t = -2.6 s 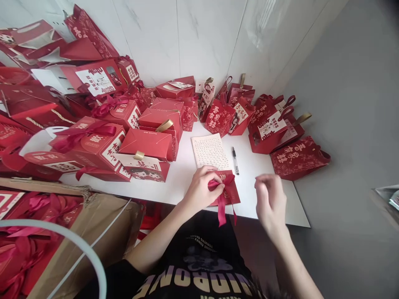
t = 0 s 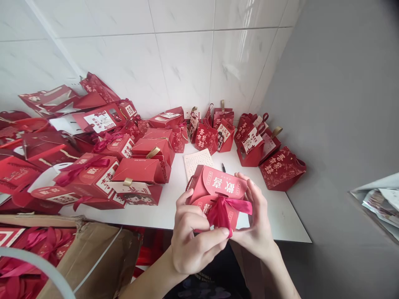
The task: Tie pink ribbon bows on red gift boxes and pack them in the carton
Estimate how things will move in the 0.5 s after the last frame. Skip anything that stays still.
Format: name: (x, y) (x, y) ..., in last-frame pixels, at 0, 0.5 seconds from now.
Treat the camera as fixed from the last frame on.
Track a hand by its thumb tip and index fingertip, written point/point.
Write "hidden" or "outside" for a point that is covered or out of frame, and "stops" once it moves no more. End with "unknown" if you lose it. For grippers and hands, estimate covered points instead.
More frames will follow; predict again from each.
red gift box with pink bow: (217, 198) (206, 193)
left hand: (222, 227)/(227, 230) (215, 220)/(216, 221)
right hand: (219, 224)/(249, 182) (212, 216)/(231, 169)

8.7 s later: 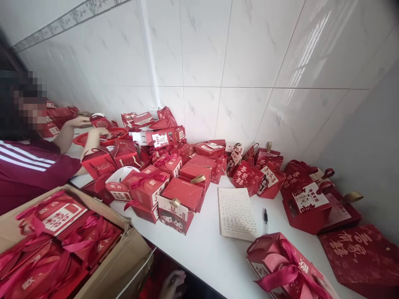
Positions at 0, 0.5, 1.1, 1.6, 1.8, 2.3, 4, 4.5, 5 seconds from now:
red gift box with pink bow: hidden (255, 259) (238, 258) (242, 266) (222, 266) (176, 208) outside hidden hidden

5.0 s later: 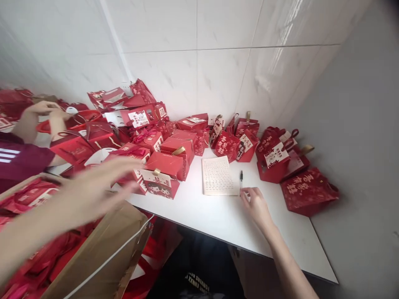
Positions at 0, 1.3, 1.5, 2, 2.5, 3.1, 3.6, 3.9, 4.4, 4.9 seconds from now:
red gift box with pink bow: (132, 156) (132, 156) (132, 156) (132, 156) (132, 156) (132, 156) (132, 162) (119, 166) (123, 180) (122, 173)
black and clear pen: (241, 182) (252, 190) (250, 191) (253, 191) (257, 192) (237, 185) stops
red box with gold tab and cartoon flap: (162, 170) (162, 170) (162, 170) (162, 170) (162, 170) (162, 170) (162, 170) (162, 170) (129, 221) (125, 258)
right hand: (241, 193)/(241, 192) (232, 183)/(238, 191) (232, 185)/(239, 193) (233, 186)/(240, 193) (239, 182)/(244, 191) (233, 176)/(233, 171) (193, 182)/(189, 181) (192, 188)/(188, 187) (136, 205)/(141, 175) (156, 205)/(151, 195)

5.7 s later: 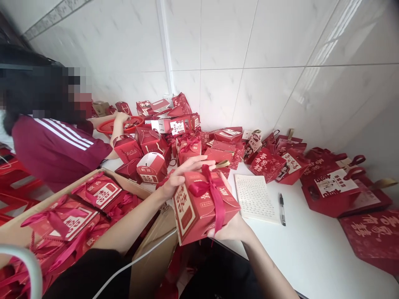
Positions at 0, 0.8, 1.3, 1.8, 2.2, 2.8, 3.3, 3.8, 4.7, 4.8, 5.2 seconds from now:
red gift box with pink bow: (204, 206) (292, 248) (292, 248) (292, 248) (292, 248) (282, 237) (260, 224) (255, 222) stops
red box with white illustrated label: hidden (205, 204) (212, 200) (242, 134) (237, 129) stops
left hand: (188, 178)/(204, 159) (201, 222)/(211, 198) (212, 215)/(227, 206) unknown
right hand: (201, 234)/(214, 179) (277, 271)/(306, 242) (281, 244)/(263, 215) (268, 131)/(255, 133) (272, 199)/(265, 196) (279, 242)/(276, 230) (265, 229)/(263, 231) (263, 245)/(258, 239) (234, 235)/(232, 235) (234, 236)/(233, 237) (236, 243)/(232, 246)

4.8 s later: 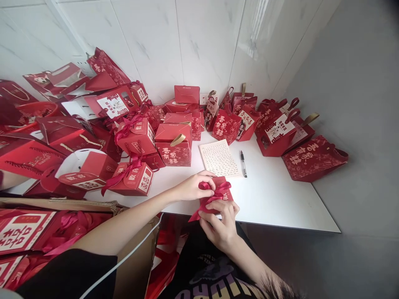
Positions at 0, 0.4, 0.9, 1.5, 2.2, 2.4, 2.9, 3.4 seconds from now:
left hand: (213, 193)/(214, 193) (214, 194)/(214, 193) (213, 193)/(213, 192) (214, 193)/(212, 192) (207, 181)/(196, 190) (204, 182)/(198, 190) (205, 183)/(200, 190) (207, 184)/(200, 187)
right hand: (202, 212)/(201, 214) (205, 219)/(201, 223) (225, 201)/(236, 212) (243, 183)/(238, 187) (226, 186)/(232, 192) (228, 186)/(230, 185) (234, 184)/(238, 185) (225, 211)/(231, 174)

